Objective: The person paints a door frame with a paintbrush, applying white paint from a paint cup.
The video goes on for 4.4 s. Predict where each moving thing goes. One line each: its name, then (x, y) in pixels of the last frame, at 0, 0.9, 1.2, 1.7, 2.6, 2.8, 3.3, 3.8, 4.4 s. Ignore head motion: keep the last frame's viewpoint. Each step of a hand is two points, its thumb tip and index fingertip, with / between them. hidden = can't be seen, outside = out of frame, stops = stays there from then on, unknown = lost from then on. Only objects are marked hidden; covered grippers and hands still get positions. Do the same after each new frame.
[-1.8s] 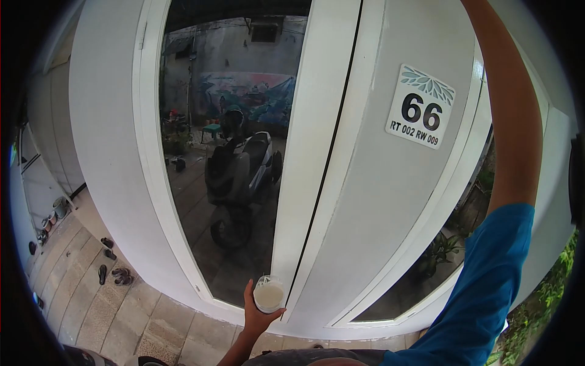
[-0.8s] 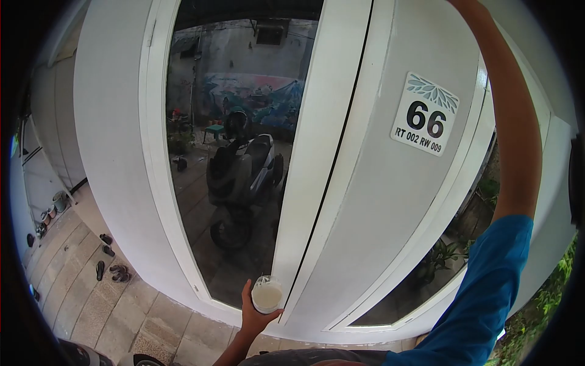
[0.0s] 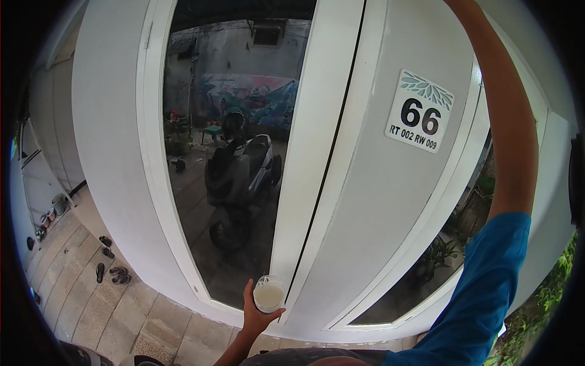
paintbrush with blue-tipped wooden handle: hidden hidden (382, 38) hidden hidden (382, 43) (370, 129) (349, 214) (291, 287)

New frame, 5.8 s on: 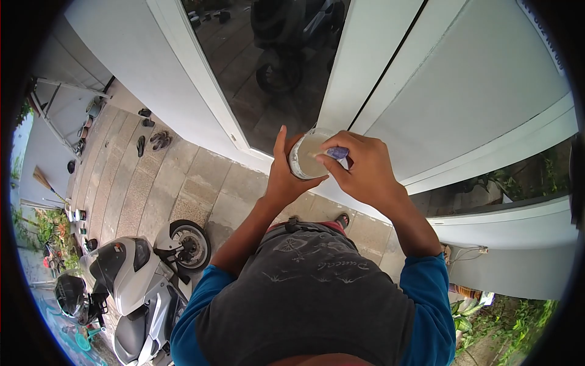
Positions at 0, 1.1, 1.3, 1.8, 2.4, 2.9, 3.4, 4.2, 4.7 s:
clear plastic paint cup: (311, 156) (310, 157) (308, 157) (304, 163) (329, 170) (354, 181) (372, 181) (362, 177) (343, 174)
paintbrush with blue-tipped wooden handle: (329, 154) (323, 162) (321, 163) (318, 173) (357, 178) (391, 188) (408, 188) (401, 185) (379, 185)
left hand: (326, 178)/(286, 126) (321, 179)/(299, 138) (321, 180)/(299, 140) (318, 184)/(293, 146) (349, 188)/(318, 155) (370, 194)/(339, 167) (387, 195)/(361, 168) (377, 193)/(348, 163) (359, 191)/(327, 159)
right hand: (321, 161)/(329, 152) (314, 169)/(319, 158) (314, 171)/(320, 160) (309, 179)/(315, 168) (350, 184)/(356, 175) (383, 195)/(389, 185) (402, 194)/(407, 185) (394, 191)/(399, 183) (373, 186)/(379, 179)

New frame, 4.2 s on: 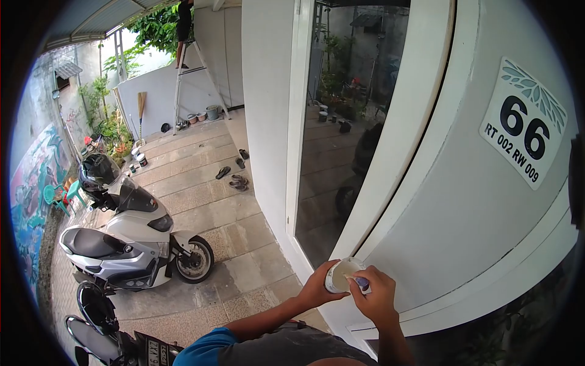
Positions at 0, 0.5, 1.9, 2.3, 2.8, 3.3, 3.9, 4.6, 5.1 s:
clear plastic paint cup: (343, 276) (331, 267) (332, 258) (334, 250) (337, 258) (335, 256) stops
paintbrush with blue-tipped wooden handle: (357, 281) (341, 270) (341, 261) (364, 258) (419, 235) hidden hidden hidden hidden
left hand: (347, 294)/(339, 261) (335, 285)/(328, 252) (327, 278)/(335, 245) (331, 270)/(336, 235) (331, 279)/(339, 246) unknown
right hand: (350, 282)/(356, 278) (337, 269)/(342, 265) (339, 256)/(344, 258) (383, 261)/(382, 264) (450, 241)/(448, 238) unknown

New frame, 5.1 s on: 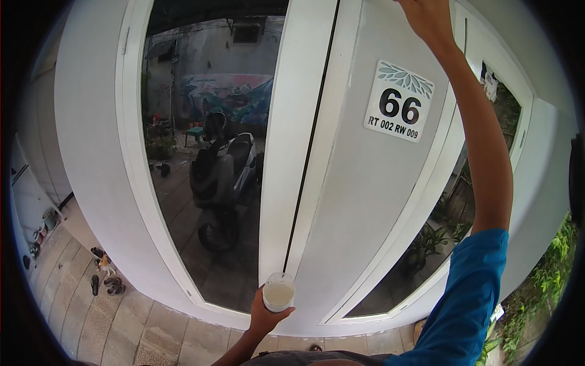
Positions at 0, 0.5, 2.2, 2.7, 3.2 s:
right hand: outside outside outside (354, 27)/(358, 24) unknown

